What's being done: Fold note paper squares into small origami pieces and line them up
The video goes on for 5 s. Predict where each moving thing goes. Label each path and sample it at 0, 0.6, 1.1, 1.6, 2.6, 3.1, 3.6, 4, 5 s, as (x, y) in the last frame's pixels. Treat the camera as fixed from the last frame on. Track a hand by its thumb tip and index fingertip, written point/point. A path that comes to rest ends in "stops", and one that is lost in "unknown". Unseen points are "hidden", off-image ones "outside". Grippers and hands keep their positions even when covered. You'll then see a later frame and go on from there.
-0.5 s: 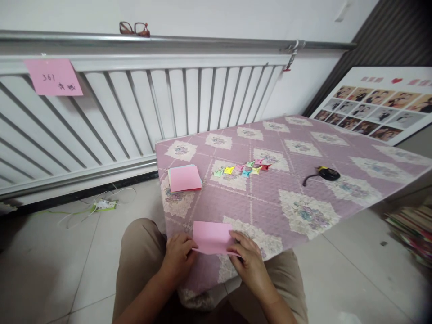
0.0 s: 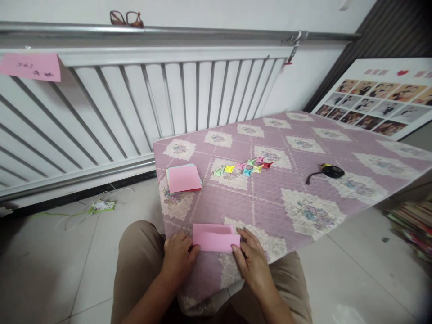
left hand: (196, 244)/(192, 249) (198, 239)/(192, 245) (198, 237)/(192, 242) (198, 236)/(192, 242) (197, 237)/(191, 237) (209, 248)/(213, 244) (211, 251)/(211, 248) (204, 253)/(209, 248) (190, 249)/(196, 249)
right hand: (233, 246)/(232, 243) (231, 237)/(235, 246) (230, 236)/(235, 245) (230, 235)/(235, 244) (230, 235)/(235, 244) (231, 236)/(236, 243) (221, 252)/(216, 243) (215, 259)/(212, 245) (247, 256)/(245, 246)

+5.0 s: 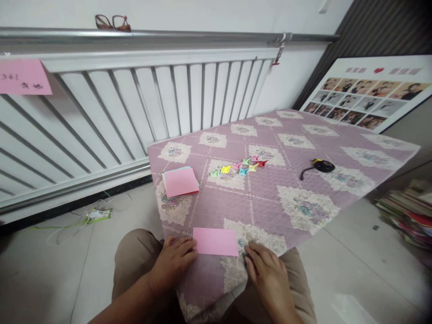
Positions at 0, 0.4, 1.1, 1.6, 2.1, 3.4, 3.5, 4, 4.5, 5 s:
pink note paper sheet: (215, 241) (214, 240) (215, 240) (214, 250) (208, 268) (217, 257) stops
left hand: (190, 255)/(196, 254) (190, 256)/(196, 254) (195, 253)/(195, 252) (201, 283)/(205, 280) (195, 264)/(201, 257) (204, 260)/(204, 267) stops
right hand: (247, 257)/(245, 247) (204, 259)/(198, 250) (209, 258)/(201, 249) (218, 261)/(212, 261) (218, 277)/(209, 273) (228, 264)/(225, 265) (228, 263)/(225, 265) (226, 260)/(230, 271) stops

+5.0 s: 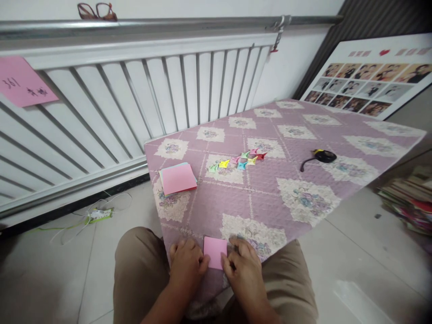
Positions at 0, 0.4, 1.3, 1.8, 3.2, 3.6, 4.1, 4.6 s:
pink note paper sheet: (215, 252) (215, 253) (216, 253) (216, 254) (208, 254) (200, 251) (198, 255) (202, 242)
left hand: (204, 254)/(201, 263) (205, 255)/(206, 256) (207, 278)/(210, 269) (202, 274)/(205, 270) (192, 253)/(197, 234) (192, 247)/(199, 225) (193, 250)/(196, 226) (188, 245)/(191, 226)
right hand: (225, 252)/(228, 264) (226, 254)/(229, 263) (222, 281)/(217, 270) (236, 280)/(228, 273) (218, 266)/(214, 253) (206, 247)/(200, 232) (208, 245)/(200, 237) (205, 257)/(198, 247)

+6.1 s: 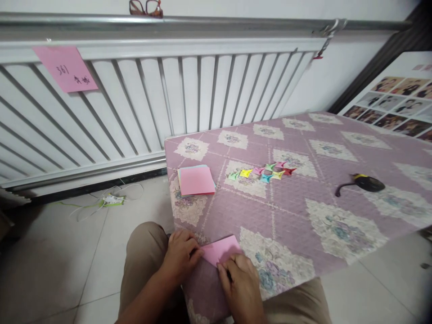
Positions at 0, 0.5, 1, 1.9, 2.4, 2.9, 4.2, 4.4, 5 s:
pink note paper sheet: (221, 250) (219, 250) (219, 249) (220, 250) (226, 253) (224, 252) (225, 253) (221, 261) (225, 256)
left hand: (201, 250)/(198, 252) (201, 247)/(196, 250) (202, 247)/(196, 249) (202, 252)/(206, 251) (206, 263)/(212, 259) (197, 265)/(206, 260) (205, 255)/(209, 251) (205, 254)/(216, 250) (220, 283)/(224, 267)
right hand: (222, 262)/(224, 271) (222, 259)/(225, 270) (222, 258)/(224, 267) (222, 259)/(225, 267) (220, 275)/(214, 265) (218, 279)/(213, 267) (225, 272)/(225, 275) (229, 271)/(227, 277) (235, 260)/(239, 259)

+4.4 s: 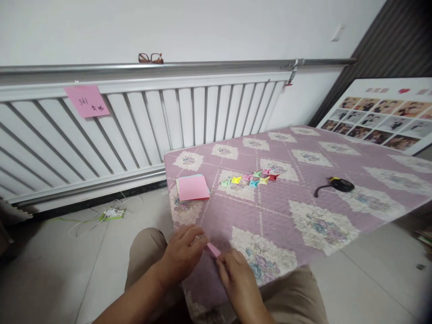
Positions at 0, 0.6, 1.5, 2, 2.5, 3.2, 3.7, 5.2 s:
pink note paper sheet: (213, 249) (218, 250) (218, 251) (218, 248) (219, 247) (218, 247) (218, 247) (222, 246)
left hand: (199, 243)/(208, 239) (214, 273)/(217, 259) (207, 259)/(207, 261) (204, 251)/(203, 254) (205, 247)/(202, 251) (205, 247)/(200, 250) (205, 247)/(200, 250) (207, 252)/(213, 252)
right hand: (220, 257)/(219, 265) (227, 252)/(230, 252) (224, 269)/(221, 266) (225, 259)/(224, 263) (222, 255)/(224, 261) (221, 254)/(225, 261) (221, 254)/(226, 262) (216, 276)/(212, 256)

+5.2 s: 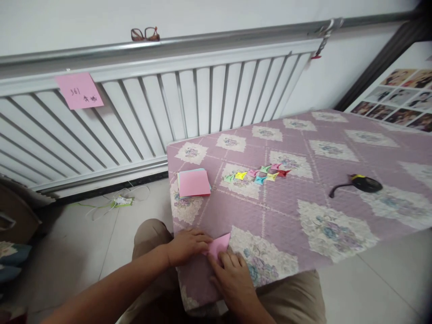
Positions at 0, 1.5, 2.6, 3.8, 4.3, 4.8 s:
pink note paper sheet: (219, 246) (215, 248) (220, 245) (206, 258) (213, 257) (216, 251)
left hand: (203, 252)/(209, 252) (186, 260)/(195, 249) (210, 250)/(213, 247) (206, 237)/(218, 249) (214, 250)/(216, 248) (216, 251)/(216, 250)
right hand: (211, 274)/(208, 255) (226, 273)/(217, 265) (225, 257)/(223, 264) (233, 274)/(215, 259) (226, 261)/(222, 251) (226, 248)/(232, 265)

